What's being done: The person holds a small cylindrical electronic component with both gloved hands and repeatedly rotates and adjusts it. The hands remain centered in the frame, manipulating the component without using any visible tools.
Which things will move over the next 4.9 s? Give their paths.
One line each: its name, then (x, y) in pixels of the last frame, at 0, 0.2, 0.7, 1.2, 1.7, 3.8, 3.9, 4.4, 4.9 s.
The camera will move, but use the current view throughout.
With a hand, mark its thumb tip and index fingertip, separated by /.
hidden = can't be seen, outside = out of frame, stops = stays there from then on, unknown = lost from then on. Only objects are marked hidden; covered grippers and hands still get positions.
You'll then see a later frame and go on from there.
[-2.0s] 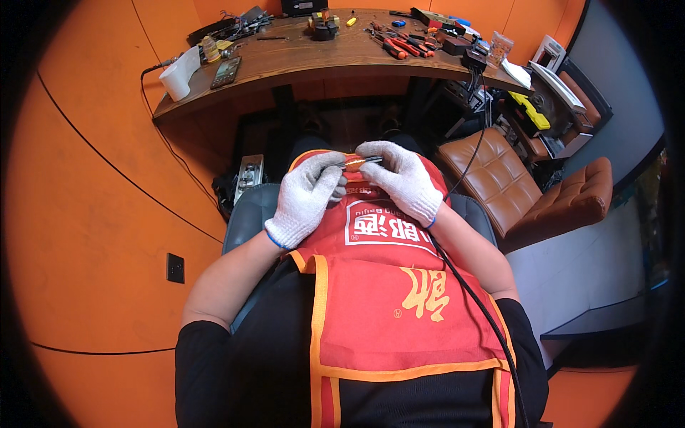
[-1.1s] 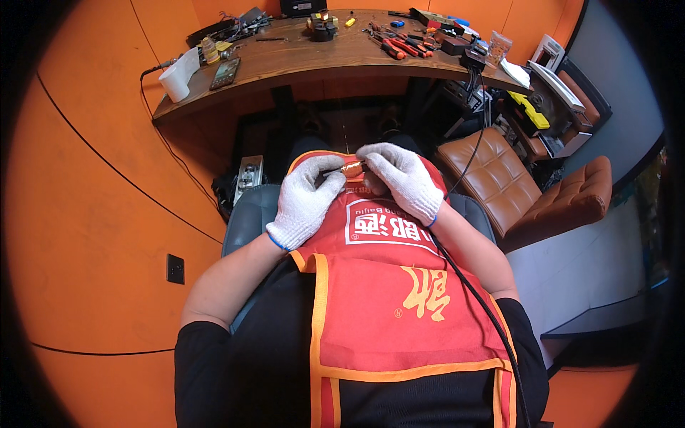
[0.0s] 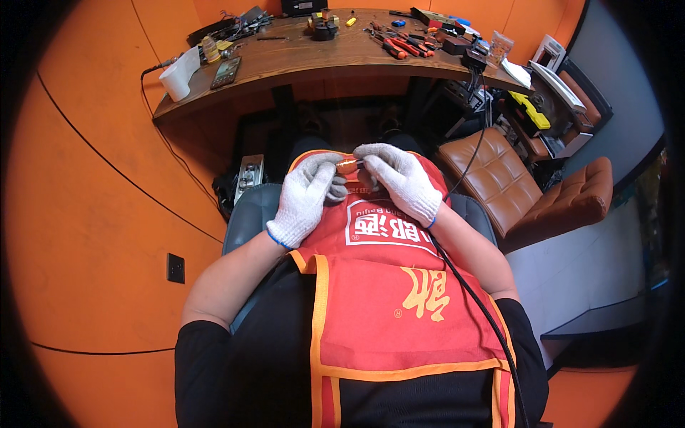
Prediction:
copper wire coil on a dark rod: (347, 167) (350, 166) (347, 166) (349, 164) (351, 168) (353, 160) (358, 160) (360, 163) (356, 158)
right hand: (368, 160)/(357, 153) (370, 158)/(358, 151) (369, 159)/(359, 148) (370, 160)/(360, 153) (372, 157)/(361, 155) (373, 160)/(364, 159) (376, 154)/(368, 149) stops

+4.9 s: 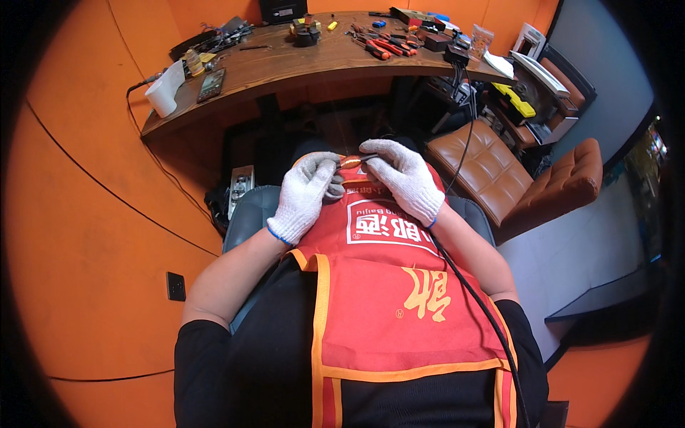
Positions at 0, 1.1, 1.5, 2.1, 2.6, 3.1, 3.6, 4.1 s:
copper wire coil on a dark rod: (350, 162) (343, 169) (340, 167) (338, 172) (342, 172) (342, 171) (340, 166) (344, 174)
right hand: (372, 157)/(363, 148) (364, 156)/(353, 152) (360, 163)/(348, 156) (360, 163)/(350, 157) (361, 165)/(349, 161) (362, 161)/(350, 156) (362, 159)/(348, 160) (359, 163)/(348, 162)

